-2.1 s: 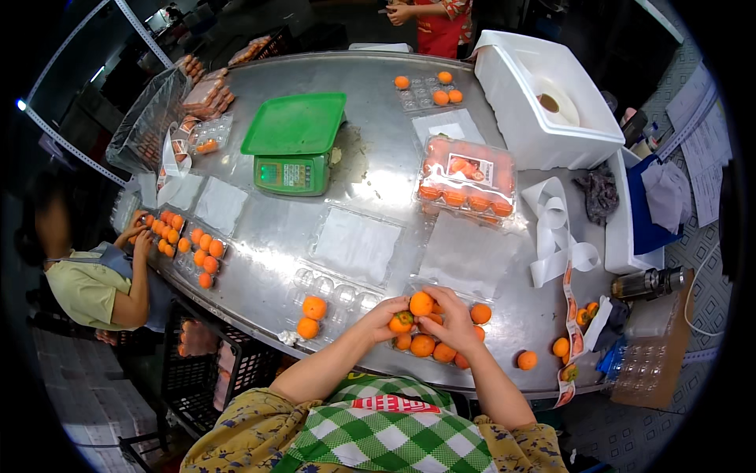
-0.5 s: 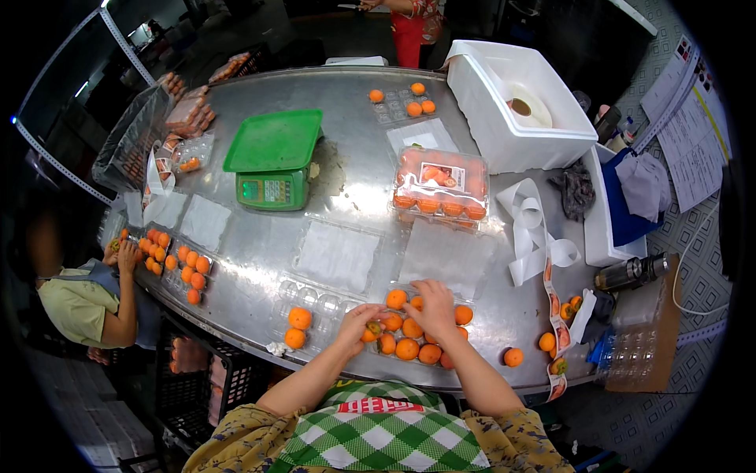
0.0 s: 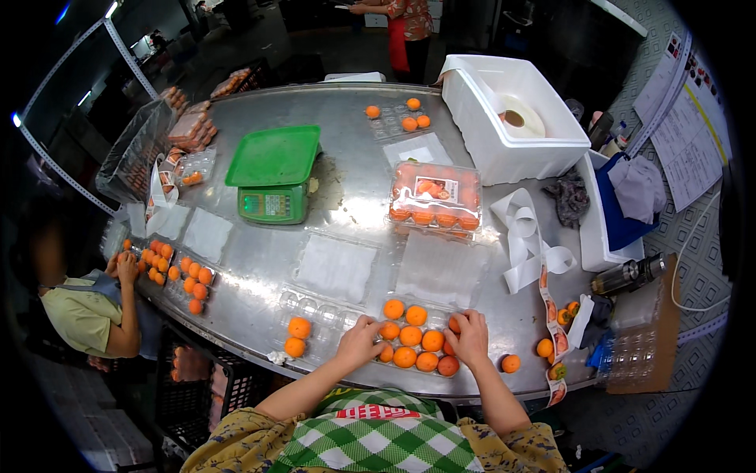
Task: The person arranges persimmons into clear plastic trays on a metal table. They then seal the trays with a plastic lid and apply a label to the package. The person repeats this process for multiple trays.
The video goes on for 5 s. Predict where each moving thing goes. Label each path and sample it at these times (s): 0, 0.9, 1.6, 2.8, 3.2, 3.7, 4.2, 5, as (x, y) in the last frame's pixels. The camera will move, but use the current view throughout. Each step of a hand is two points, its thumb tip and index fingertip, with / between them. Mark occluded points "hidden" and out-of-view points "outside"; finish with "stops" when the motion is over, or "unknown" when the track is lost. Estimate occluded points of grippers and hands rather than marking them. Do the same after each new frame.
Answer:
orange persimmon with green calyx: (349, 299) (297, 189) (402, 354) (393, 356) (390, 372) (394, 369) (394, 372) (395, 380)
deep orange persimmon: (456, 324) (458, 324) (459, 324) (418, 341) (412, 347) (419, 345) (418, 349) (421, 359)
left hand: (386, 345)/(384, 325) (297, 168)/(289, 149) (412, 333)/(416, 329) (413, 353)/(415, 327) (390, 334)/(421, 346) (408, 343)/(418, 336) (410, 348)/(420, 348) (419, 359)/(424, 357)
right hand: (449, 334)/(455, 317) (462, 331)/(460, 315) (460, 331)/(463, 316) (423, 344)/(427, 328) (409, 366)/(415, 328) (411, 357)/(424, 331) (411, 366)/(419, 334) (414, 377)/(419, 346)

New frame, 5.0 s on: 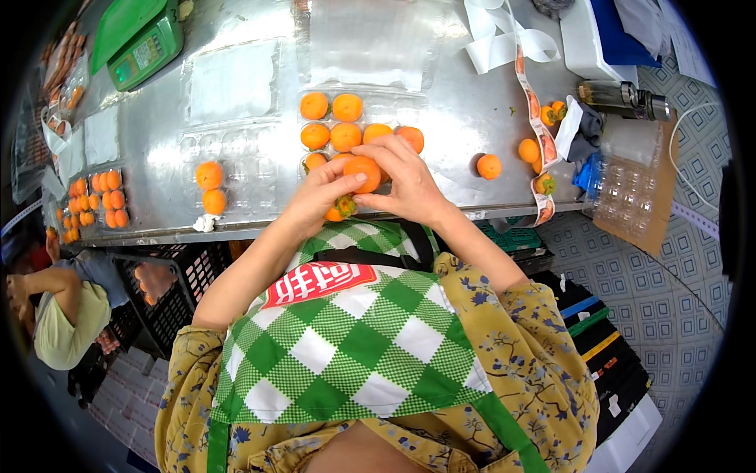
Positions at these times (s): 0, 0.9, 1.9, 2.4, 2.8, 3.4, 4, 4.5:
orange persimmon with green calyx: (339, 208) (308, 185) (298, 171) (310, 179) (314, 182) (347, 177) (340, 182) (338, 197)
deep orange persimmon: (361, 174) (415, 116) (514, 83) (548, 75) stops
red-orange persimmon: (410, 140) (410, 140) (410, 140) (409, 140) (409, 142) (381, 152) (373, 163) (365, 162)
left hand: (363, 172)/(372, 166) (314, 151)/(323, 149) (313, 156)/(311, 146) (329, 164)/(330, 152) (334, 164)/(334, 154) (374, 178)/(370, 131) (368, 182)/(367, 137) (361, 172)/(366, 141)
right hand: (363, 198)/(360, 152) (409, 132)/(420, 99) (512, 80)/(525, 68) (410, 149)/(416, 127) (411, 154)/(415, 129) (395, 168)/(389, 135) (389, 164)/(382, 143) (381, 173)/(380, 135)

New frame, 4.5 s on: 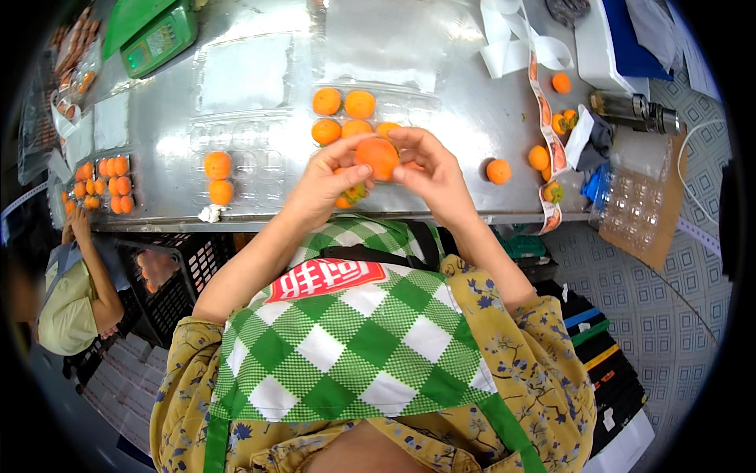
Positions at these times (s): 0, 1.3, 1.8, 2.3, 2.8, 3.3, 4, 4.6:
orange persimmon with green calyx: (348, 193) (366, 160) (357, 162) (258, 191) (246, 190) stops
red-orange persimmon: (377, 158) (403, 164) (406, 163) (391, 167) (370, 174) (342, 183) (347, 179) hidden
left hand: (372, 169)/(378, 139) (365, 164)/(376, 133) (346, 154)/(364, 137) (273, 201)/(253, 177) (244, 205)/(240, 180) (343, 198)/(344, 153) (348, 186)/(356, 158) unknown
right hand: (392, 172)/(393, 134) (405, 186)/(401, 138) (410, 185)/(403, 137) (400, 186)/(390, 141) (377, 196)/(365, 146) (346, 202)/(341, 164) (353, 198)/(352, 149) (396, 177)/(400, 140)

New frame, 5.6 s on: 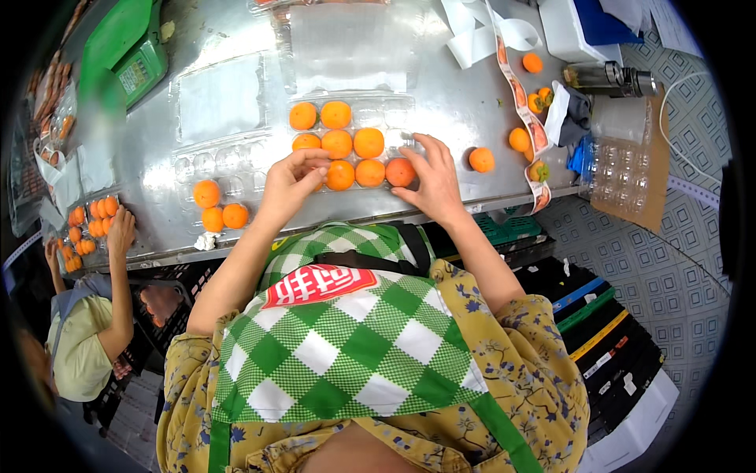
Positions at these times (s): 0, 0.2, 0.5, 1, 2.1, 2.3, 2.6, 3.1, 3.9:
reddish persimmon: (400, 173) (397, 172) (400, 166) (333, 189) (300, 200) (310, 198) (315, 200) (327, 208) (301, 193)
yellow-orange persimmon: (369, 142) (369, 142) (369, 142) (369, 142) (372, 137) (385, 140) (369, 148) (337, 172) (369, 113)
left hand: (322, 170)/(326, 155) (320, 177)/(323, 162) (342, 187)/(345, 171) (319, 176)/(341, 167) (306, 172)/(313, 172) (319, 171)/(327, 169) (323, 170)/(334, 166) (315, 161)/(351, 170) (299, 162)/(309, 156)
right hand: (402, 186)/(407, 151) (400, 189)/(404, 155) (395, 187)/(402, 151) (376, 173)/(384, 134) (374, 147)/(378, 123) (399, 130)/(368, 131) (371, 164)/(366, 128) (351, 204)/(349, 143) (369, 128)/(372, 98)

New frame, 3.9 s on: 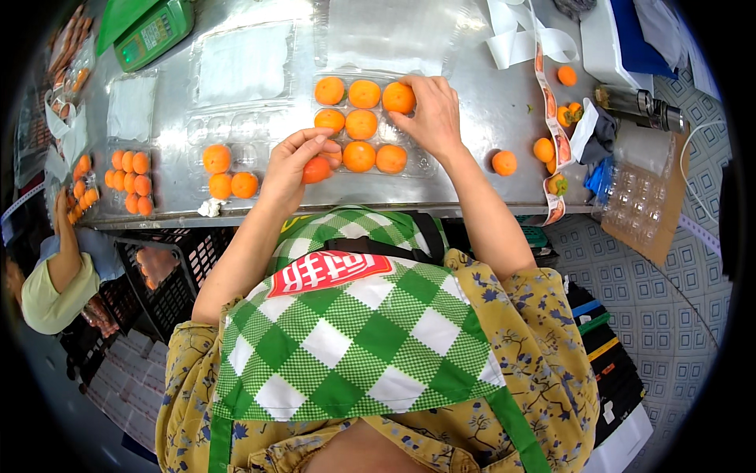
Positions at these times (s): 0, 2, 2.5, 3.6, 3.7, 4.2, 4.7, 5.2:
reddish persimmon: (315, 169) hidden hidden (340, 187) (342, 188) (344, 191) (346, 189) (289, 185)
orange persimmon: (360, 124) (432, 101) stops
yellow-orange persimmon with green calyx: (330, 121) (330, 121) (332, 121) (365, 152) (364, 155) (369, 162) (369, 155) (288, 145)
left hand: (320, 137)/(331, 133) (328, 134)/(315, 118) (334, 133)/(319, 114) (337, 139)/(361, 145) (336, 140)/(363, 148) (351, 157)/(365, 144) (361, 163)/(362, 132) (273, 146)/(299, 133)
right hand: (397, 113)/(404, 83) (424, 113)/(441, 87) (428, 117)/(436, 85) (360, 177)/(366, 134) (363, 169)/(364, 135) (374, 159)/(369, 140) (392, 147)/(378, 118) (374, 149)/(383, 107)

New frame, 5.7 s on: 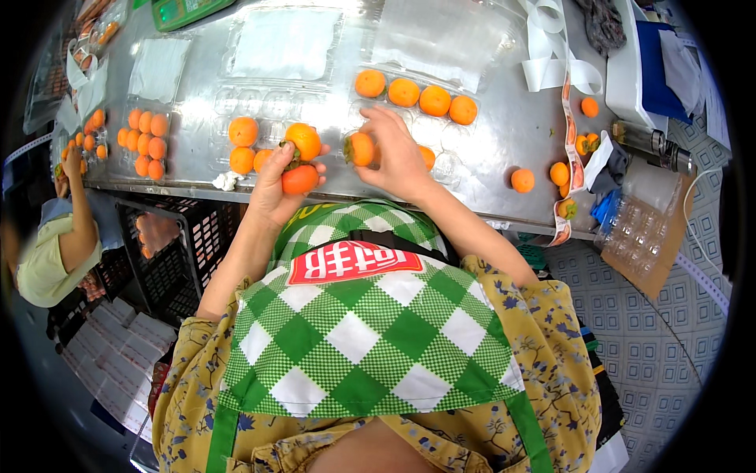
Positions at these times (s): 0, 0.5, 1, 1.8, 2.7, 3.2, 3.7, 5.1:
reddish persimmon: (299, 180) (332, 188) (338, 187) (343, 181) (330, 188) (227, 144) hidden (386, 154)
yellow-orange persimmon with green calyx: (301, 142) (343, 155) (352, 155) (359, 144) (344, 147) (222, 109) hidden hidden
orange persimmon with green calyx: (359, 149) (396, 149) (394, 149) (416, 144) (373, 141) (210, 100) hidden hidden
left hand: (284, 140)/(309, 134) (318, 148)/(359, 143) (335, 148)/(366, 144) (351, 140)/(365, 139) (331, 155)/(359, 129) (204, 120)/(232, 99) unknown
right hand: (360, 165)/(363, 130) (381, 170)/(397, 124) (388, 162)/(388, 124) (418, 167)/(410, 118) (391, 167)/(383, 126) (379, 140)/(379, 91) (352, 149)/(357, 107) (378, 176)/(393, 135)

